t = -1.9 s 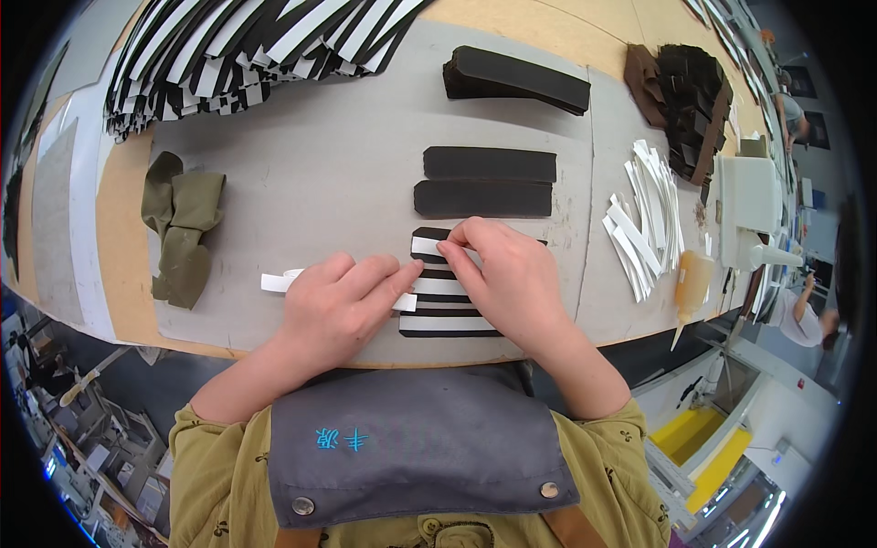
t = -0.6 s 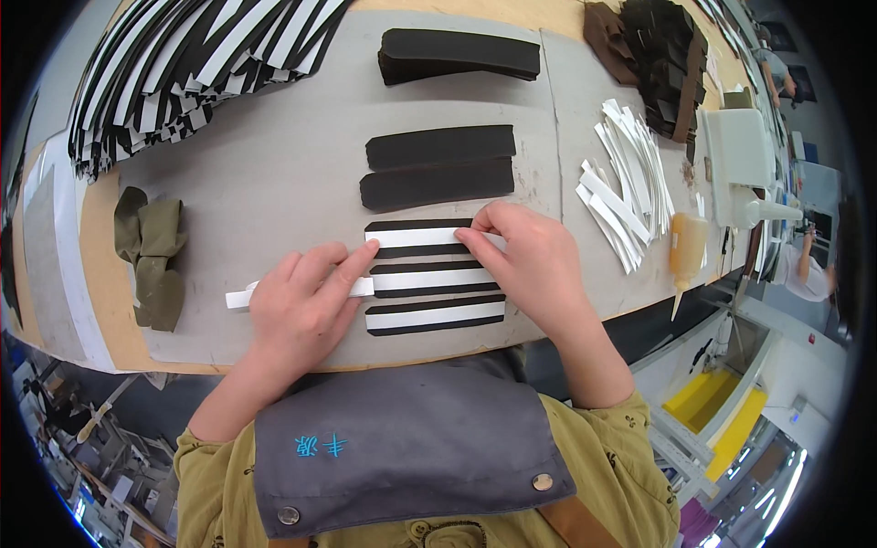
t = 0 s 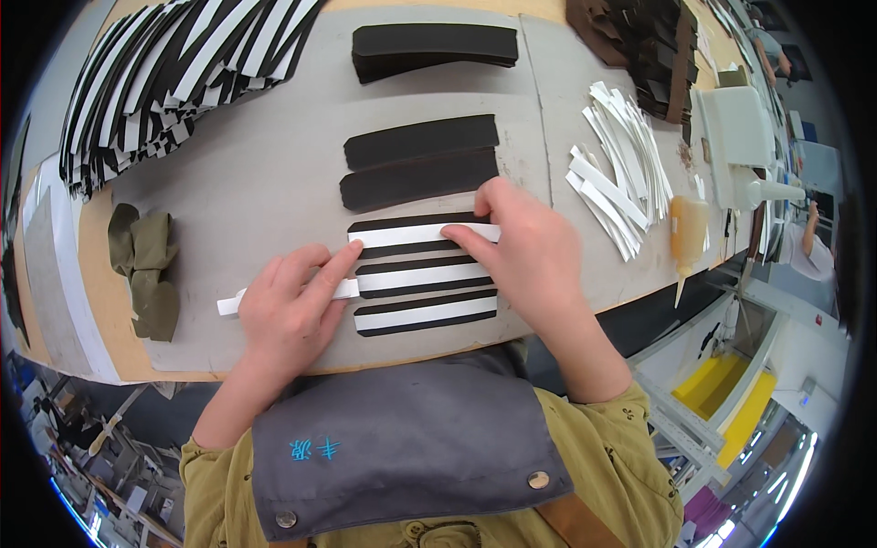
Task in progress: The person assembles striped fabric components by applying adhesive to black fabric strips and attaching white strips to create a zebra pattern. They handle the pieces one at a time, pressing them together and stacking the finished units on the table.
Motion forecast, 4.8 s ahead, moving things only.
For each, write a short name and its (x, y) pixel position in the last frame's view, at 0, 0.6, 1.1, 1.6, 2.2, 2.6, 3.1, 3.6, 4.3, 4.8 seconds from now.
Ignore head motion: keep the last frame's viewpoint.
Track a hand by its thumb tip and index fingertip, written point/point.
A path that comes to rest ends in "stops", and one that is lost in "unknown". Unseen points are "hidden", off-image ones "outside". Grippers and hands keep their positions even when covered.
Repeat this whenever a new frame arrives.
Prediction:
white strip: (422, 234) (436, 230) (441, 228) (428, 241) (448, 224) (420, 222) (420, 222) (420, 222) hidden hidden
black strip with white stripe: (422, 237) (422, 237) (422, 237) (422, 237) (422, 237) (422, 237) (422, 237) (422, 237) (421, 215) (434, 243)
black strip with white stripe: (422, 275) (422, 275) (422, 275) (422, 275) (422, 275) (422, 275) (422, 275) (419, 251) (412, 218) (420, 248)
black strip with white stripe: (426, 312) (426, 312) (426, 312) (426, 312) (426, 312) (426, 312) (431, 304) (422, 274) (417, 233) (421, 261)
small bunch of white strips: (241, 301) (324, 262) (301, 269) (320, 381) (610, 255) (601, 260) (611, 267) (610, 263) (612, 261) (617, 259)
left hand: (322, 291)/(354, 245) (402, 284)/(453, 233) (387, 277)/(427, 230) (362, 333)/(382, 287) (447, 289)/(438, 207) (440, 308)/(449, 240) (398, 313)/(402, 294) (391, 275)/(397, 247) (376, 234)/(386, 203) (373, 255)/(399, 242)
right hand: (458, 223)/(487, 217) (486, 276)/(506, 239) (472, 278)/(485, 228) (459, 315)/(482, 245) (597, 239)/(583, 227) (589, 236)/(575, 225) (599, 237)/(579, 222) (596, 237)/(576, 220) (598, 238)/(578, 226) (602, 243)/(579, 226)

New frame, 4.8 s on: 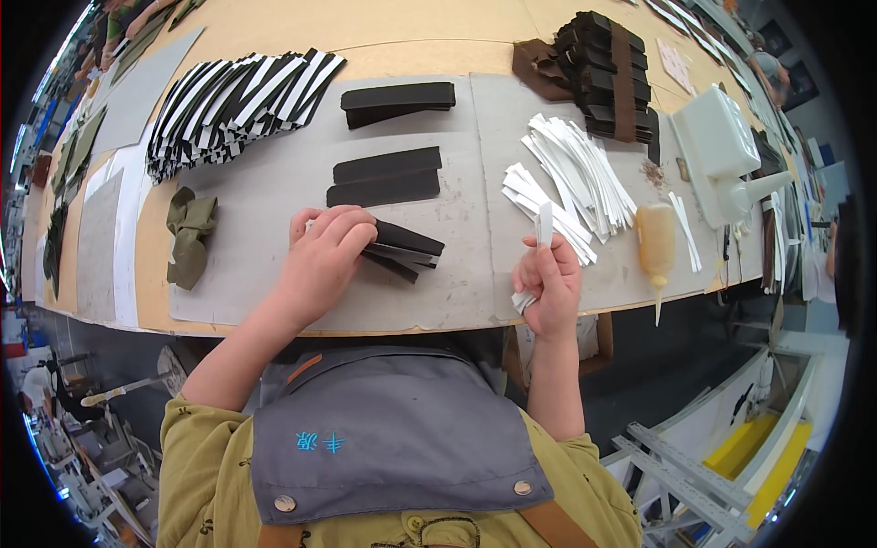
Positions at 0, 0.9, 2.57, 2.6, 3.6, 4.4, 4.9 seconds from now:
black strip with white stripe: (386, 236) (242, 79) hidden hidden hidden hidden hidden
black strip with white stripe: (384, 248) (249, 85) hidden hidden hidden hidden hidden
black strip with white stripe: (381, 255) (253, 90) hidden hidden hidden hidden hidden
small bunch of white strips: (541, 247) (545, 247) (508, 229) stops
black fabric strip: (381, 262) (392, 241) (386, 290) (385, 291) stops
black fabric strip: (384, 189) (384, 189) (384, 189) (384, 189) (375, 193) (386, 263) (392, 260)
left hand: (351, 254)/(366, 239) (247, 103)/(237, 75) (360, 294)/(359, 273) (359, 297)/(358, 276) (334, 209)/(338, 200) (354, 347)/(372, 302) (350, 325)/(360, 271)
right hand: (543, 247)/(524, 236) (557, 246)/(540, 239) (412, 292)/(415, 277) (412, 291)/(414, 276) (422, 205)/(410, 193) (422, 273)/(401, 258) (426, 207)/(414, 188)

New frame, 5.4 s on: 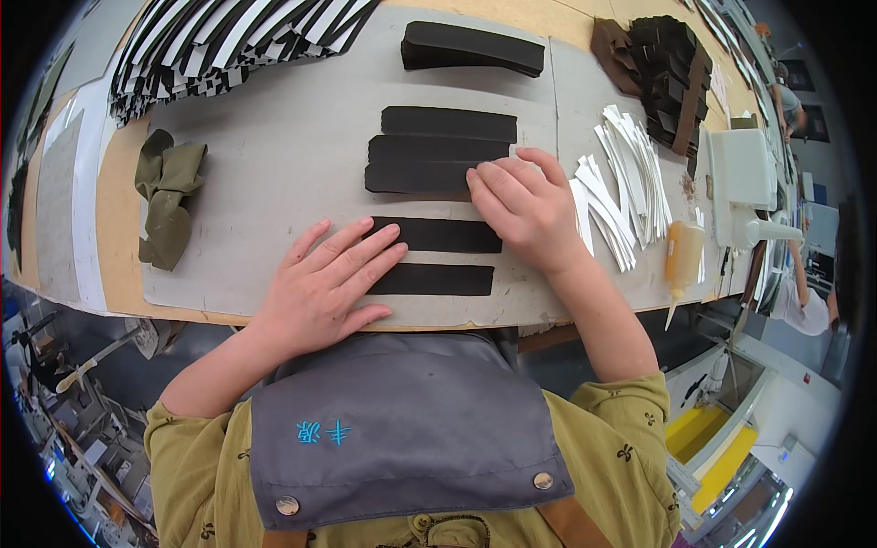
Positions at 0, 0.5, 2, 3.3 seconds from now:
black fabric strip: (433, 177) (433, 150) (438, 204) (437, 193)
right hand: (488, 191)/(480, 184) (492, 172)/(487, 166) (498, 231)/(482, 210) (673, 240)/(695, 249)

